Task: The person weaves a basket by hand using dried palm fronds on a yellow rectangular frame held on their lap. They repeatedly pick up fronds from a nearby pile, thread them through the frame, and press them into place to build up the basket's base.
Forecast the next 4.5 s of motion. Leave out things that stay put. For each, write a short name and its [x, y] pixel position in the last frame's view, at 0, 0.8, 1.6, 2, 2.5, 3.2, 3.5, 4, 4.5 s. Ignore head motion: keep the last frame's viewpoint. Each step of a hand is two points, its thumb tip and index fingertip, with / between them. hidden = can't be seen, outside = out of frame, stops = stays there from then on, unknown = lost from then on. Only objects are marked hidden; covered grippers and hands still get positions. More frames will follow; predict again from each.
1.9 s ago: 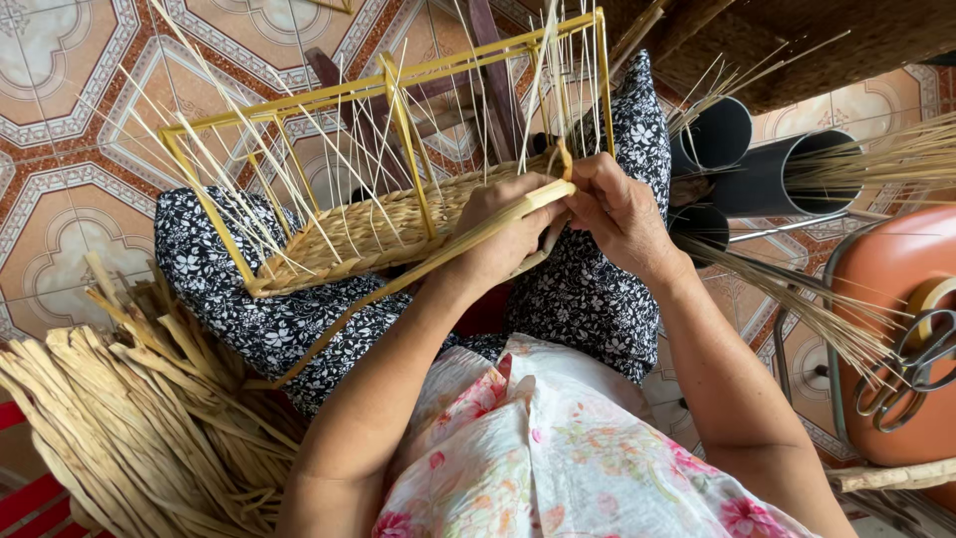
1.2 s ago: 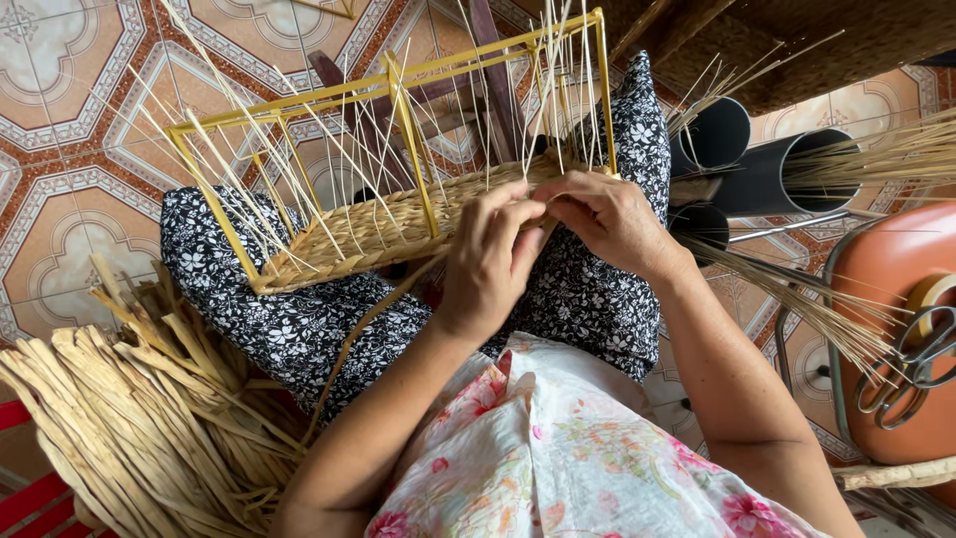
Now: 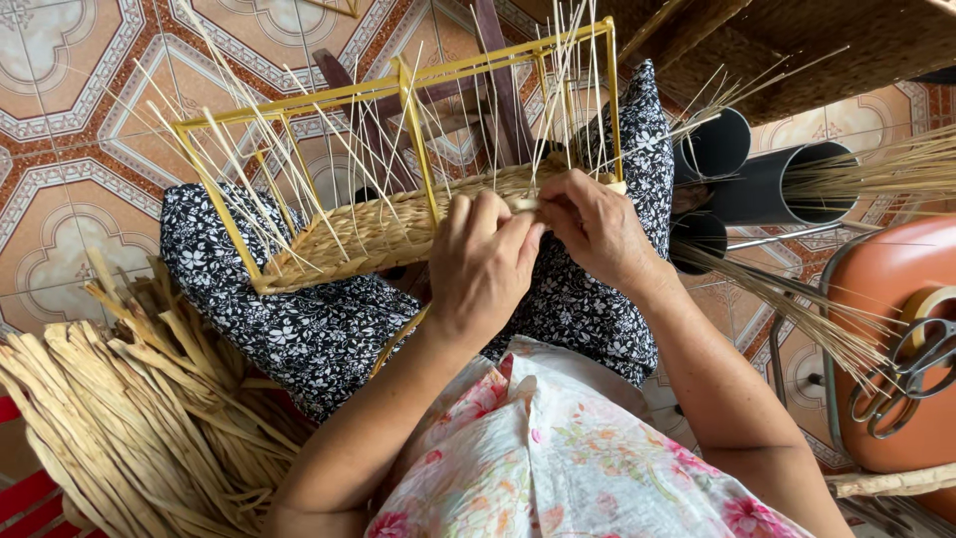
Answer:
yellow-framed woven basket: [418, 175] [419, 171] [443, 162] [468, 158] [474, 153] [468, 153] [457, 152] [435, 164] [430, 178]
long dried palm frond: [400, 335] [549, 167] [442, 338] [460, 334] [468, 324] [457, 328] [454, 329] [447, 328] [459, 325]
long dried palm frond: hidden hidden hidden hidden hidden [78, 404] [109, 385] outside [315, 329]
left hand: [551, 224]/[534, 212] [553, 202]/[544, 202] [302, 273]/[291, 256] [91, 381]/[91, 380] [99, 361]/[98, 364] [9, 320]/[6, 329] [47, 322]/[50, 323] outside [545, 227]/[542, 220]
right hand: [547, 206]/[548, 193] [552, 199]/[551, 187] [585, 188]/[579, 168] [645, 194]/[640, 196] [650, 189]/[641, 192] [632, 185]/[622, 191] [630, 187]/[621, 193] [610, 189]/[597, 182] [570, 217]/[574, 212]

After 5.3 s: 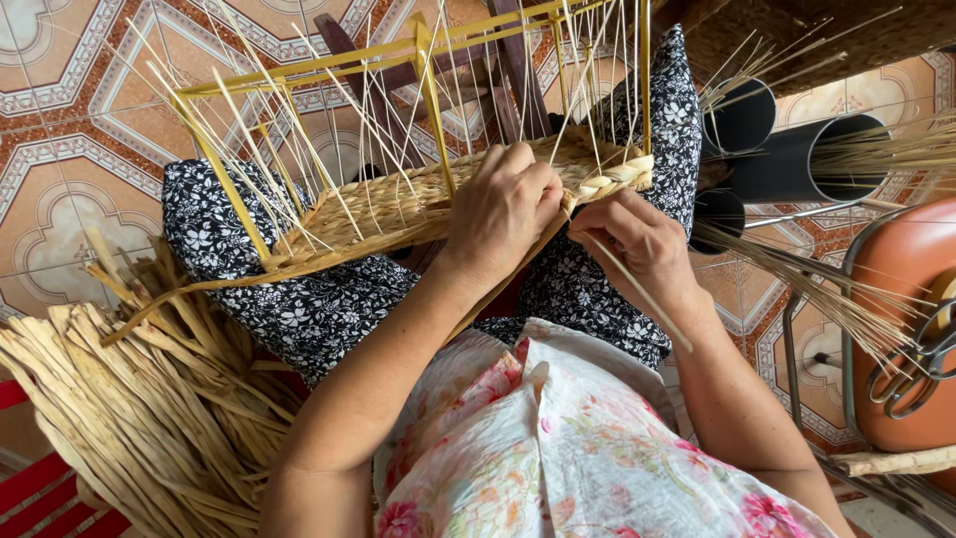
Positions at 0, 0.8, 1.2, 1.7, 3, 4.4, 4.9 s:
long dried palm frond: [490, 296] [487, 228] [484, 180] [443, 172] [368, 289] [397, 355] [394, 386]
long dried palm frond: [306, 269] [302, 274] [285, 282] [291, 300] [292, 306] [326, 127] [256, 270]
left hand: [558, 190]/[545, 194] [528, 191]/[535, 181] [451, 168]/[433, 155] [531, 166]/[542, 168] [490, 217]/[493, 195] [474, 167]/[499, 167] [445, 222]/[445, 214]
right hand: [577, 233]/[583, 224] [593, 157]/[593, 152] [532, 189]/[537, 177] [549, 181]/[548, 172] [560, 160]/[554, 155] [524, 184]/[519, 169] [519, 185]/[514, 180]

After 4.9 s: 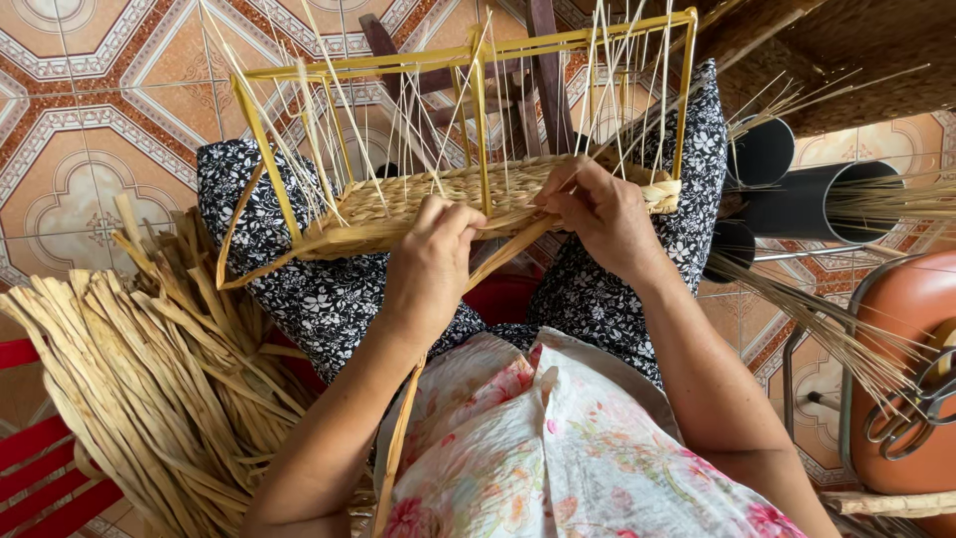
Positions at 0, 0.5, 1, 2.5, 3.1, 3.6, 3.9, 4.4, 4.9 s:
long dried palm frond: [411, 381] [372, 399] [465, 278] [454, 222] [322, 107] [449, 117] [455, 142] [337, 265] [324, 303]
long dried palm frond: [291, 254] [294, 280] [261, 304] [289, 303] [321, 305] [307, 319] [437, 257] [389, 301] [365, 329]
left hand: [476, 226]/[478, 218] [489, 252]/[477, 240] [489, 200]/[506, 189] [458, 225]/[448, 222] [499, 229]/[493, 196] [486, 160]/[476, 148] [408, 213]/[417, 207] [207, 292]/[270, 297] [491, 236]/[476, 203]
right hand: [553, 199]/[548, 193] [548, 207]/[550, 194] [528, 195]/[532, 185] [493, 228]/[483, 206] [515, 188]/[525, 166] [499, 192]/[498, 190] [541, 169]/[523, 158] [591, 166]/[580, 157] [546, 179]/[534, 166]

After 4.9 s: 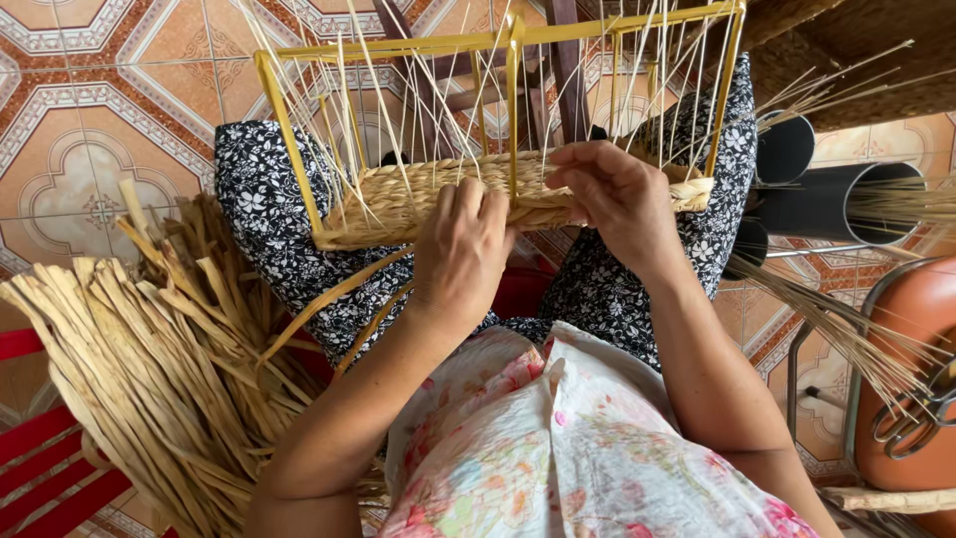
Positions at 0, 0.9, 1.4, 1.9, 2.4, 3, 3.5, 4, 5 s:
long dried palm frond: [336, 291] [323, 317] [388, 289] [447, 265] [463, 223] [279, 174] [340, 217] [411, 213] [300, 215]
long dried palm frond: [376, 320] [311, 228] [392, 157] [354, 194] [348, 172] [338, 141] [409, 288] [431, 319] [434, 321]
left hand: [507, 230]/[494, 195] [487, 218]/[482, 226] [483, 225]/[483, 208] [422, 246]/[412, 232] [433, 235]/[434, 233] [449, 255]/[432, 218] [359, 321]/[339, 277] [462, 172]/[456, 150] [385, 239]/[377, 239]
right hand: [567, 174]/[554, 160] [500, 202]/[497, 186] [494, 209]/[499, 195] [501, 189]/[505, 185] [489, 210]/[479, 194] [479, 206]/[483, 193] [480, 207]/[486, 192] [496, 193]/[495, 189] [481, 208]/[488, 195]

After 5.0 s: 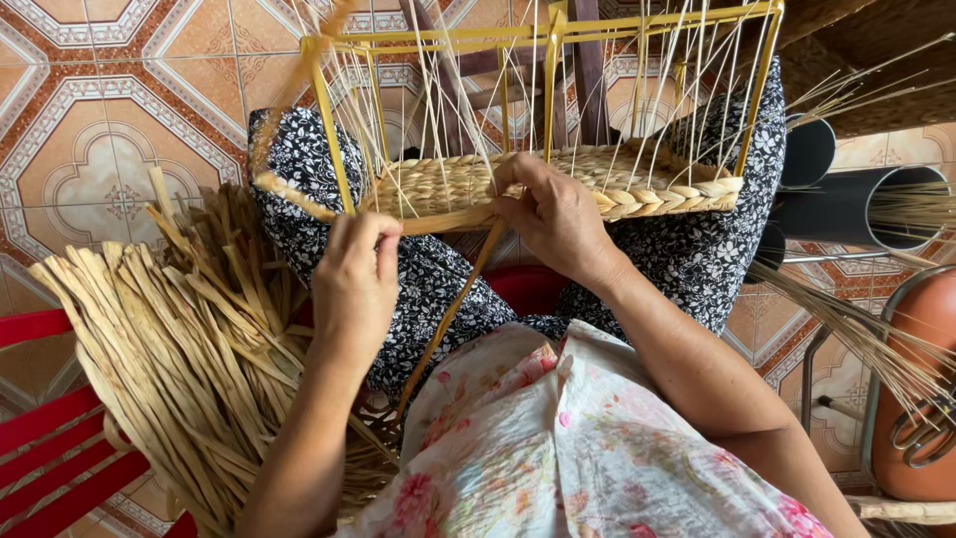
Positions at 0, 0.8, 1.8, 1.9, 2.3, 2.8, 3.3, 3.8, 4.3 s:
long dried palm frond: [317, 209] [392, 247] [439, 251] [442, 248] [402, 284] [449, 237] [371, 187] [379, 185] [296, 249]
long dried palm frond: [448, 317] [411, 205] [364, 177] [371, 181] [383, 262] [315, 266] [250, 243] [289, 308] [395, 283]
left hand: [399, 234]/[392, 235] [389, 205]/[387, 197] [419, 227]/[408, 216] [421, 240]/[411, 234] [332, 259]/[299, 235] [426, 249]/[425, 236] [424, 241]/[395, 227] [419, 151]/[434, 174] [378, 243]/[364, 232]
right hand: [497, 205]/[504, 192] [469, 218]/[469, 203] [472, 211]/[470, 196] [471, 195]/[475, 188] [471, 188]/[473, 175] [475, 220]/[470, 184] [453, 210]/[457, 197] [462, 194]/[472, 192] [450, 205]/[450, 190]

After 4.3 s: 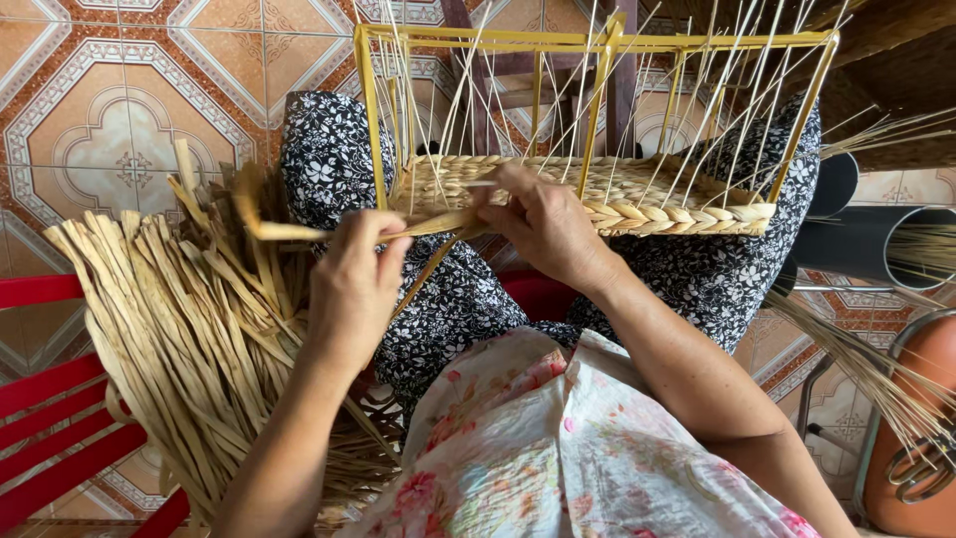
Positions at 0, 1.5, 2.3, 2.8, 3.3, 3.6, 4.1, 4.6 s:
long dried palm frond: [329, 233] hidden [403, 278] [410, 271] [408, 273] [410, 273] [441, 255] [469, 223]
long dried palm frond: [423, 278] [440, 150] [370, 243] [377, 237] [371, 240] [374, 243] [436, 222] [337, 220]
long dried palm frond: hidden hidden hidden [121, 354] [48, 352] [142, 359] [283, 369] [299, 306]
left hand: [410, 235]/[397, 223] [488, 235]/[490, 220] [132, 251]/[121, 242] [101, 242]/[90, 253] outside outside [421, 257]/[409, 252] [473, 226]/[461, 217]
right hand: [487, 205]/[488, 190] [472, 198]/[470, 176] [511, 188]/[504, 171] [539, 199]/[528, 191] [532, 201]/[521, 196] [499, 205]/[487, 170] [498, 212]/[504, 206] [497, 213]/[500, 205]

